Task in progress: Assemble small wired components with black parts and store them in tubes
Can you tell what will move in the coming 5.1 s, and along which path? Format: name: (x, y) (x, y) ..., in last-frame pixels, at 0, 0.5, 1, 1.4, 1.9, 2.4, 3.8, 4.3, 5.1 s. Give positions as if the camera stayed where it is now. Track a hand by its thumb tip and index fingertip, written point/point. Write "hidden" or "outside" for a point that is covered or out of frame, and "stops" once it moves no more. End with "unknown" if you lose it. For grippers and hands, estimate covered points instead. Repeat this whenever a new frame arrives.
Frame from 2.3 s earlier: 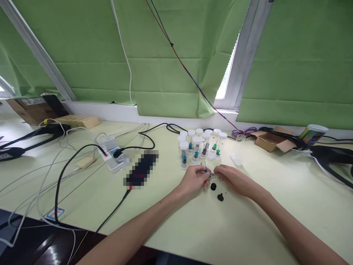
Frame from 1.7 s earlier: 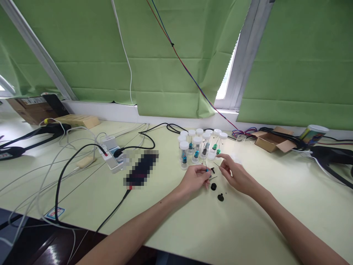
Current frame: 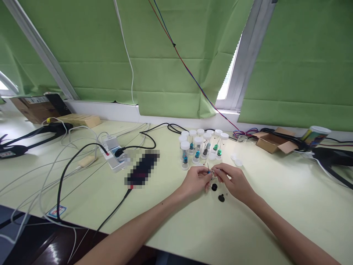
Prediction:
left hand: (218, 173)/(216, 178) (218, 172)/(216, 179) (218, 173)/(217, 179) (218, 173)/(216, 179) (218, 173)/(218, 178) (218, 172)/(216, 179) (216, 169)/(215, 168) stops

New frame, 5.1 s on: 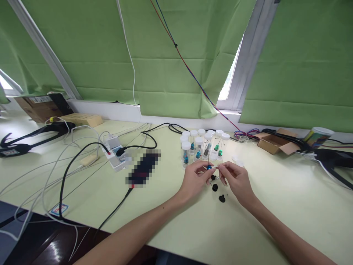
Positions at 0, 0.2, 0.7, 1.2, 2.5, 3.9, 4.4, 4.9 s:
right hand: (220, 165)/(221, 175) (220, 165)/(222, 175) (220, 165)/(223, 176) (219, 165)/(224, 178) (223, 163)/(220, 161) (222, 162)/(223, 170) stops

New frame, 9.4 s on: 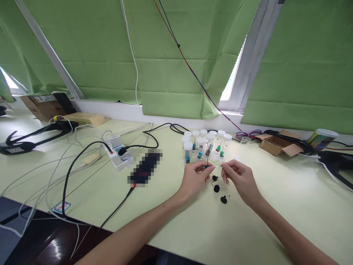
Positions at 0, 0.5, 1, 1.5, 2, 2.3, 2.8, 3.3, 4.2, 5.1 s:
right hand: (224, 164)/(225, 171) (225, 162)/(231, 175) (225, 163)/(230, 174) (223, 165)/(221, 164) (223, 165)/(224, 171) (222, 165)/(226, 175) (222, 165)/(227, 177) (221, 167)/(219, 165) (223, 165)/(224, 173) (225, 164)/(223, 168)

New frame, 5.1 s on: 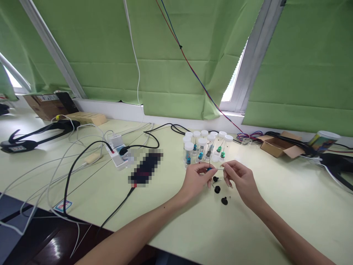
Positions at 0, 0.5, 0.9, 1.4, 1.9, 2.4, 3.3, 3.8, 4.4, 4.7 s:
right hand: (226, 165)/(224, 169) (224, 167)/(222, 165) (225, 166)/(224, 168) (224, 166)/(228, 176) (224, 167)/(228, 178) (223, 168)/(220, 167) (226, 165)/(228, 177) (226, 164)/(228, 178) (224, 166)/(222, 164) (224, 167)/(224, 166)

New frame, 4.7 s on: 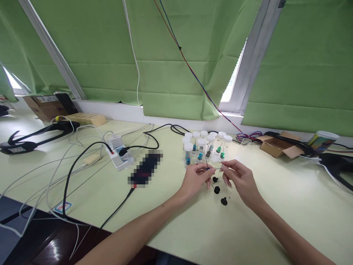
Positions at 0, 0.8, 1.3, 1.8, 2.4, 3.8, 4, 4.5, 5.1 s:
right hand: (223, 167)/(223, 167) (224, 165)/(228, 175) (224, 166)/(229, 178) (222, 170)/(221, 167) (223, 168)/(223, 173) (224, 167)/(222, 166) (224, 167)/(223, 167) (224, 166)/(226, 175) (224, 167)/(228, 177)

